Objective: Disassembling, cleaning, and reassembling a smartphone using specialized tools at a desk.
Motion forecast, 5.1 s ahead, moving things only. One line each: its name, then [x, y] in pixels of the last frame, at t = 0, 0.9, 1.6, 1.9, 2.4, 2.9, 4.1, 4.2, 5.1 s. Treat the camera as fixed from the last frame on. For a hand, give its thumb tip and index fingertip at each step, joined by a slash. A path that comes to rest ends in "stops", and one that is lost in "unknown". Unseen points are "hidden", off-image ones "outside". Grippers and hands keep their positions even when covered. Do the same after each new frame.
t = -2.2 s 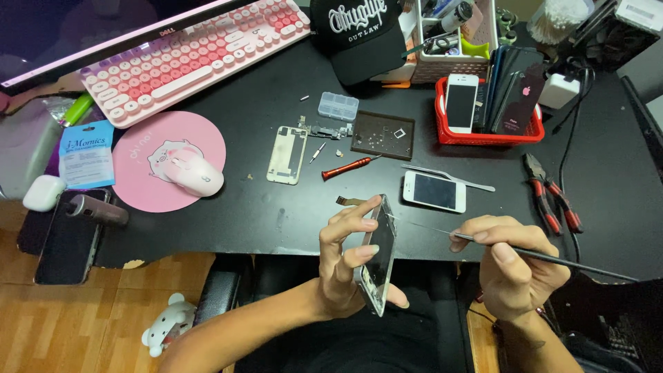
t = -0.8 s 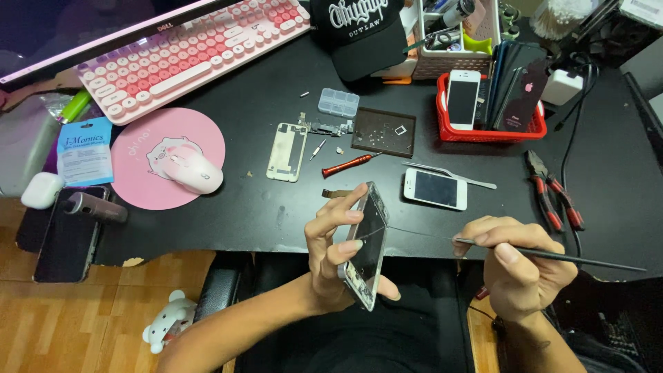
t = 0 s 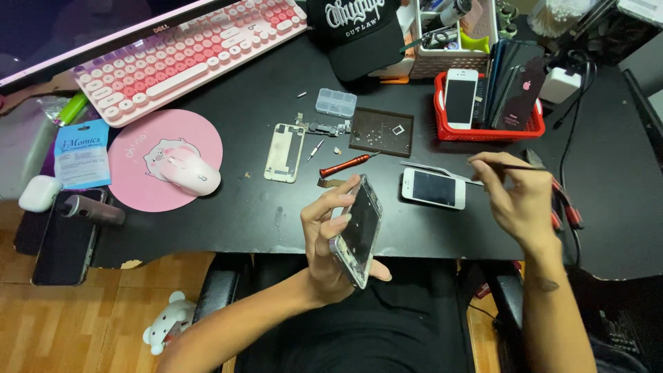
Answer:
opened smartphone chassis: [357, 232] [346, 201] [348, 197] [344, 192] [346, 188] [348, 189] [346, 194] [347, 200] [398, 275]
thin black pry tool: [513, 167] [431, 130] [458, 152] stops
white tissue: hidden hidden [403, 12] [400, 8] [405, 12] [406, 7] outside outside [408, 214]
left hand: [386, 274]/[346, 220] [369, 228]/[329, 176] [360, 226]/[332, 171] [355, 221]/[326, 169] [356, 214]/[328, 163] [359, 216]/[331, 162] [363, 220]/[328, 164] [358, 233]/[339, 171] [416, 324]/[396, 253]
right hand: [476, 161]/[472, 161] [420, 159]/[430, 139] [402, 32]/[408, 43] [401, 41]/[400, 39] outside [401, 53]/[396, 39] unknown

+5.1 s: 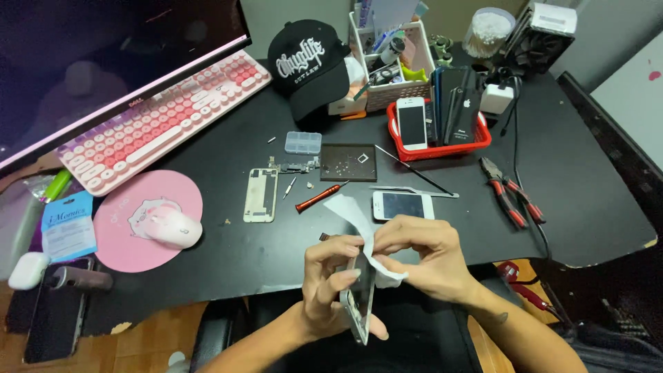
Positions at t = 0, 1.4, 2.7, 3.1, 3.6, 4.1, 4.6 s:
opened smartphone chassis: [359, 293] [383, 300] [368, 287] [372, 282] [344, 259] [349, 277] [360, 277]
white tissue: [363, 236] [385, 238] [378, 234] [385, 240] [369, 227] [384, 241] [383, 240]
left hand: [383, 337]/[353, 274] [403, 345]/[391, 278] [393, 330]/[367, 262] [390, 323]/[374, 254] [353, 303]/[323, 230] [371, 329]/[332, 258] [384, 328]/[355, 251]
right hand: [371, 259]/[371, 250] [392, 245]/[395, 247] [375, 261]/[380, 242] [385, 239]/[388, 240] [385, 260]/[377, 241] [403, 228]/[391, 219] [402, 236]/[384, 230]

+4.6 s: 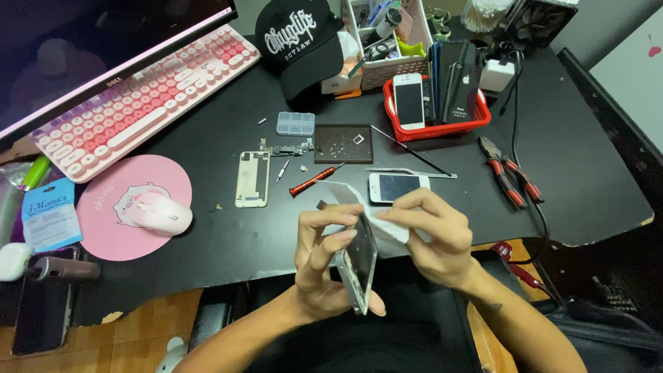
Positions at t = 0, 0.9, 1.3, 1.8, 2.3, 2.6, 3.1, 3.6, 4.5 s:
opened smartphone chassis: [357, 261] [360, 258] [354, 259] [358, 264] [361, 267] [357, 286] [374, 269] [365, 282] [340, 274]
white tissue: [381, 223] [386, 225] [391, 230] [377, 229] [390, 261] [404, 276] [413, 237] [419, 210] [387, 234]
left hand: [383, 313]/[352, 234] [375, 299]/[359, 216] [368, 309]/[351, 220] [371, 315]/[357, 224] [372, 318]/[363, 226] [375, 325]/[366, 254] [387, 324]/[362, 261] [394, 302]/[357, 256] [373, 280]/[335, 242]
right hand: [400, 218]/[381, 212] [393, 242]/[379, 245] [404, 225]/[396, 222] [398, 242]/[377, 235] [399, 260]/[375, 268] [418, 232]/[401, 226] [425, 237]/[415, 230] [401, 278]/[381, 265] [397, 306]/[369, 293]

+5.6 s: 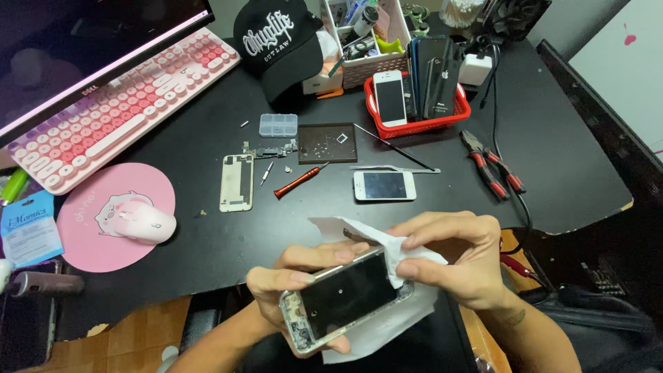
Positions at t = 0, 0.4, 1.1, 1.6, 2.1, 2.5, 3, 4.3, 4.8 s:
opened smartphone chassis: [345, 298] [356, 291] [342, 282] [340, 269] [345, 277] [354, 277] [351, 267] [335, 245] [359, 263]
white tissue: [399, 275] [427, 276] [411, 265] [398, 264] [397, 273] [402, 226] [396, 229] [376, 273] [399, 287]
left hand: [347, 347]/[301, 283] [344, 335]/[305, 271] [335, 330]/[288, 264] [344, 315]/[295, 261] [354, 324]/[301, 263] [351, 326]/[324, 248] [332, 226]/[387, 279] [360, 243]/[339, 197] [328, 203]/[373, 230]
right hand: [399, 271]/[405, 249] [431, 240]/[427, 235] [444, 267]/[434, 260] [402, 268]/[414, 229] [401, 272]/[414, 217] [423, 221]/[430, 208] [392, 240]/[392, 233] [361, 227]/[352, 211] [383, 222]/[376, 219]

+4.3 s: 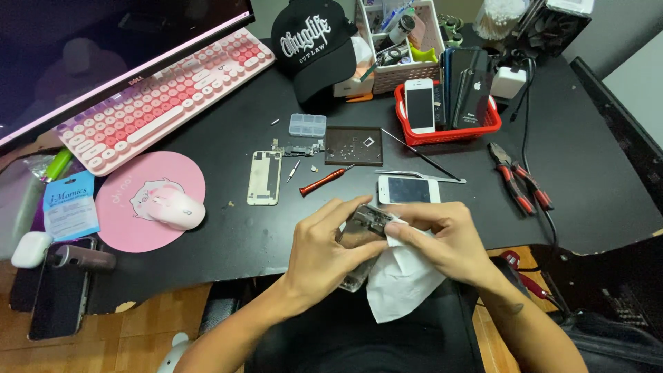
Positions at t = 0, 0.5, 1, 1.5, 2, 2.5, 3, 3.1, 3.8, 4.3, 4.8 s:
opened smartphone chassis: [362, 243] [383, 264] [392, 285] [393, 296] [393, 301] [364, 238] [366, 234] [368, 244] [363, 263] [361, 257] [363, 257]
white tissue: [401, 275] [422, 291] [440, 308] [442, 314] [440, 323] [422, 245] [392, 266] [398, 266] [430, 265] [426, 260] [433, 254]
left hand: [386, 243]/[370, 197] [359, 201]/[398, 233] [372, 237]/[436, 251] [376, 246]/[418, 254] [371, 264]/[412, 260] [324, 225]/[398, 196] [336, 244]/[398, 205] [337, 246]/[403, 214] [321, 252]/[401, 222] [322, 240]/[397, 216] [322, 243]/[397, 214]
right hand: [388, 228]/[380, 212] [411, 225]/[403, 221] [426, 245]/[415, 230] [431, 263]/[421, 240] [429, 289]/[427, 256] [447, 281]/[438, 270] [418, 303]/[388, 297] [425, 303]/[398, 293] [450, 275]/[446, 262] [445, 274]/[441, 260] [452, 256]/[448, 245]

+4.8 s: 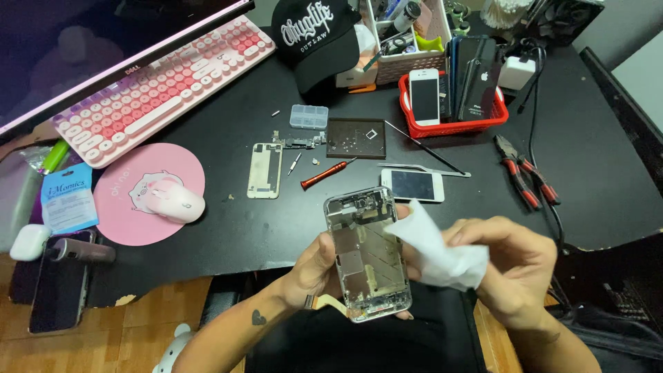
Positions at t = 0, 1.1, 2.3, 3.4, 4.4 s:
opened smartphone chassis: [368, 255] [389, 261] [398, 301] [397, 301] [391, 310]
white tissue: [440, 252] [425, 236] [440, 246] [439, 249] [454, 265]
left hand: [326, 242]/[403, 211] [362, 259]/[405, 239] [370, 296]/[418, 273] [366, 291]/[420, 263] [348, 286]/[439, 272]
right hand: [460, 255]/[456, 243] [445, 265]/[416, 234] [427, 285]/[415, 276] [420, 291]/[412, 276] [492, 279]/[486, 260]

